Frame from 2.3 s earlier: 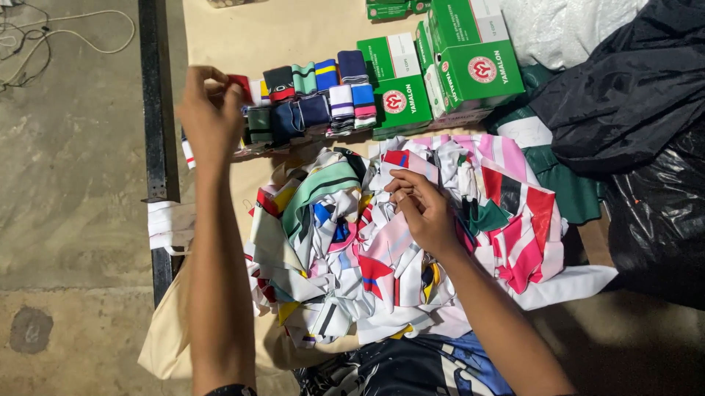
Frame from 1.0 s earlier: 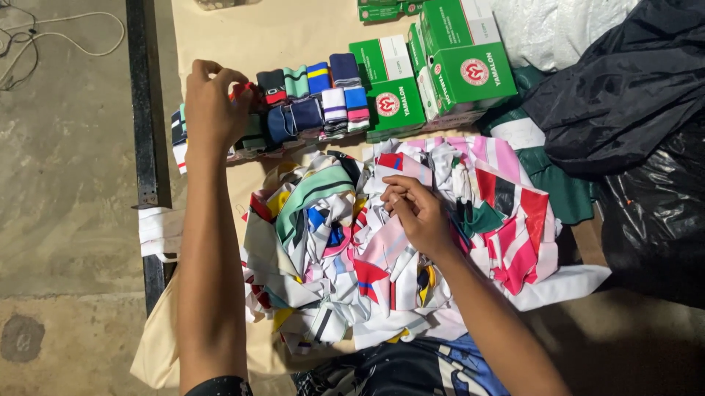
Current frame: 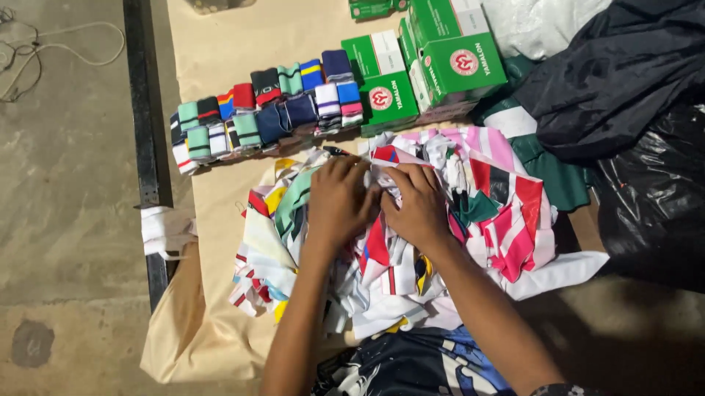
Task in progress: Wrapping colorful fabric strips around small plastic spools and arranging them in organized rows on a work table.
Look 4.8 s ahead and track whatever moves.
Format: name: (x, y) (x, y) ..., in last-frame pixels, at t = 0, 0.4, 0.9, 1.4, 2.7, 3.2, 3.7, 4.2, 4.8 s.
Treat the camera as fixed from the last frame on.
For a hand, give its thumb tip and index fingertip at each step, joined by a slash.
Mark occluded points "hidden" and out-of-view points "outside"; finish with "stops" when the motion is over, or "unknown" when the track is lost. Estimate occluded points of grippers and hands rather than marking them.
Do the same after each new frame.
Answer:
pink and red blue-striped fabric strip: (378, 233) (390, 224) (393, 213) (423, 184) (359, 184) (368, 182) (363, 189) (363, 185) (362, 199)
left hand: (372, 187)/(367, 173) (366, 185)/(363, 183) (366, 188)/(363, 178) (399, 206)/(389, 186) (358, 192)/(335, 146) (360, 186)/(354, 167) (346, 178)/(353, 177) (353, 182)/(352, 177) (352, 183)/(352, 184)
right hand: (387, 190)/(386, 176) (398, 175)/(396, 171) (400, 187)/(404, 169) (436, 168)/(457, 171) (379, 169)/(371, 164) (379, 175)/(370, 173) (391, 184)/(364, 181) (371, 181)/(371, 162) (369, 179)/(367, 182)

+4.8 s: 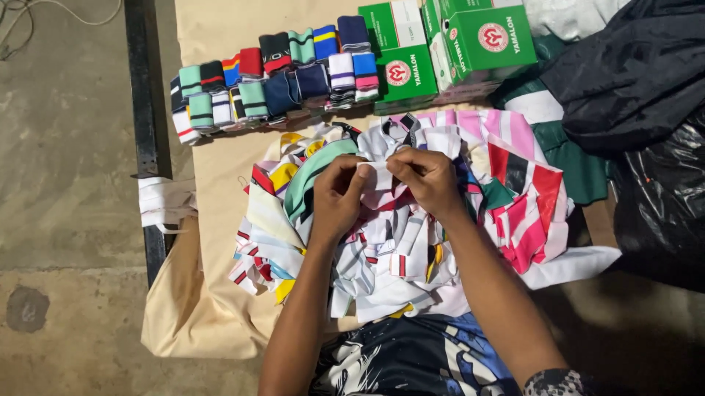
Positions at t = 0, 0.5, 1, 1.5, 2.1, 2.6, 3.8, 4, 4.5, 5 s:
pink and red blue-striped fabric strip: (378, 181) (376, 171) (376, 181) (380, 172) (412, 152) (427, 176) (387, 196) (389, 195) stops
left hand: (367, 164)/(367, 166) (373, 166)/(369, 161) (357, 170)/(373, 164) (372, 166)/(372, 149) (389, 178)/(392, 180) (386, 252)/(406, 202) (375, 167)/(379, 156) (370, 168)/(379, 158) (379, 168)/(377, 149) (380, 171)/(376, 166)
right hand: (385, 162)/(382, 165) (382, 171)/(381, 161) (390, 170)/(381, 165) (386, 171)/(386, 147) (420, 133)/(426, 116) (449, 113)/(456, 104) (398, 166)/(396, 154) (403, 165)/(396, 159) (391, 167)/(393, 142) (395, 161)/(389, 147)

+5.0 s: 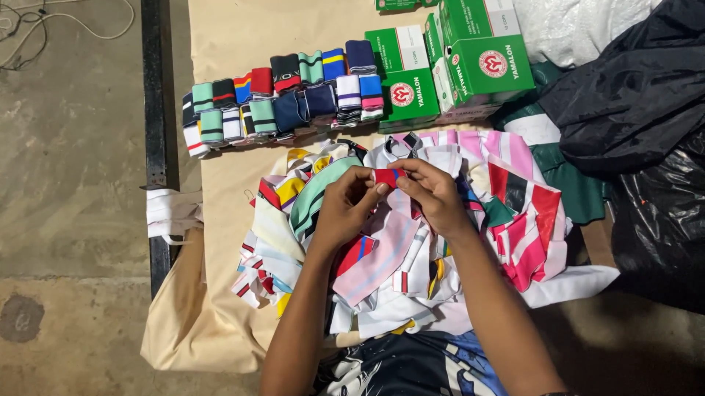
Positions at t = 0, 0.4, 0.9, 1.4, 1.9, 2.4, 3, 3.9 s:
left hand: (384, 186)/(379, 181) (383, 185)/(379, 176) (372, 180)/(384, 172) (384, 184)/(379, 177) (376, 180)/(381, 167) (386, 182)/(384, 166) (384, 185)/(383, 180) (382, 184)/(386, 177)
right hand: (399, 177)/(393, 163) (395, 184)/(391, 174) (409, 186)/(398, 178) (395, 184)/(392, 167) (400, 182)/(397, 171) (397, 185)/(391, 162) (393, 183)/(391, 173) (398, 183)/(394, 164)

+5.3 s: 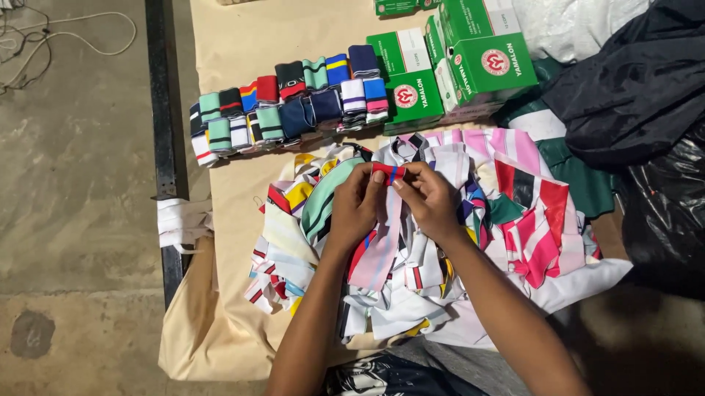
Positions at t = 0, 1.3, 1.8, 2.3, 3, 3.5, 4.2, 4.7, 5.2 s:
pink and red blue-striped fabric strip: (390, 198) (396, 200) (398, 192) (393, 199) (390, 191) (393, 184) stops
left hand: (378, 174)/(386, 170) (390, 187)/(388, 180) (387, 189)/(388, 176) (375, 188)/(390, 174) (390, 184)/(386, 167) (391, 183)/(386, 174) (392, 180)/(387, 179) (393, 182)/(391, 178) (393, 186)/(387, 186)
right hand: (395, 182)/(394, 175) (401, 182)/(398, 162) (408, 182)/(408, 167) (420, 183)/(407, 172) (404, 182)/(407, 161) (411, 175)/(408, 170) (406, 179)/(404, 172) (407, 181)/(403, 176) (409, 189)/(405, 183)

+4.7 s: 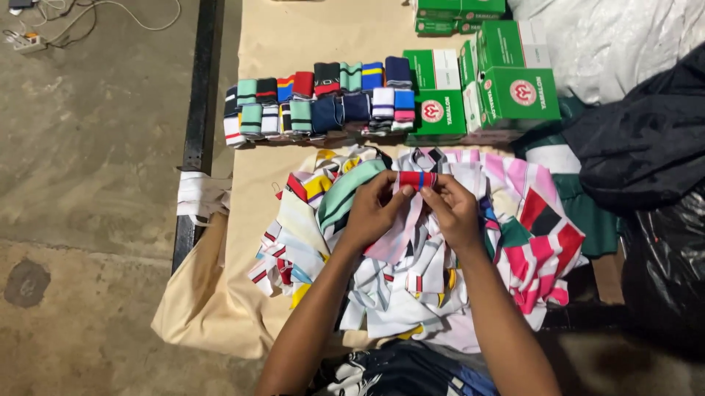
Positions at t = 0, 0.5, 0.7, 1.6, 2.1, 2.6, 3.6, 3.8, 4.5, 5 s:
pink and red blue-striped fabric strip: (414, 189) (415, 190) (413, 192) (412, 182) (407, 174) (411, 177) (396, 165) (402, 168) stops
left hand: (412, 189)/(410, 184) (411, 192)/(405, 192) (411, 191)/(405, 190) (407, 169)/(403, 184) (410, 175)/(401, 179) (408, 175)/(406, 178) (394, 172)/(387, 145) (401, 171)/(394, 149) (394, 179)/(393, 156) (389, 173)/(395, 159)
right hand: (424, 190)/(421, 185) (425, 198)/(421, 192) (426, 196)/(421, 192) (424, 179)/(420, 176) (422, 176)/(418, 175) (420, 178)/(419, 167) (408, 168)/(410, 151) (416, 170)/(413, 162) (413, 176)/(407, 155) (412, 174)/(407, 162)

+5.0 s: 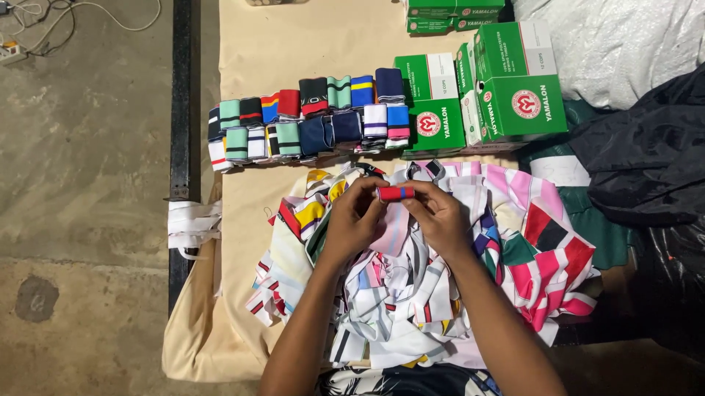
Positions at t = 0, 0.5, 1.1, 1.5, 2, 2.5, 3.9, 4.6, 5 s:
left hand: (382, 202)/(387, 187) (387, 200)/(384, 186) (389, 194)/(389, 187) (377, 195)/(389, 182) (383, 199)/(372, 172) (381, 197)/(391, 186) (394, 196)/(392, 189) stops
right hand: (406, 200)/(401, 187) (407, 199)/(403, 172) (406, 196)/(401, 177) (402, 200)/(395, 187) (404, 202)/(396, 186) (410, 200)/(401, 185) (402, 202)/(398, 186) (401, 205)/(398, 184) (406, 201)/(407, 176)

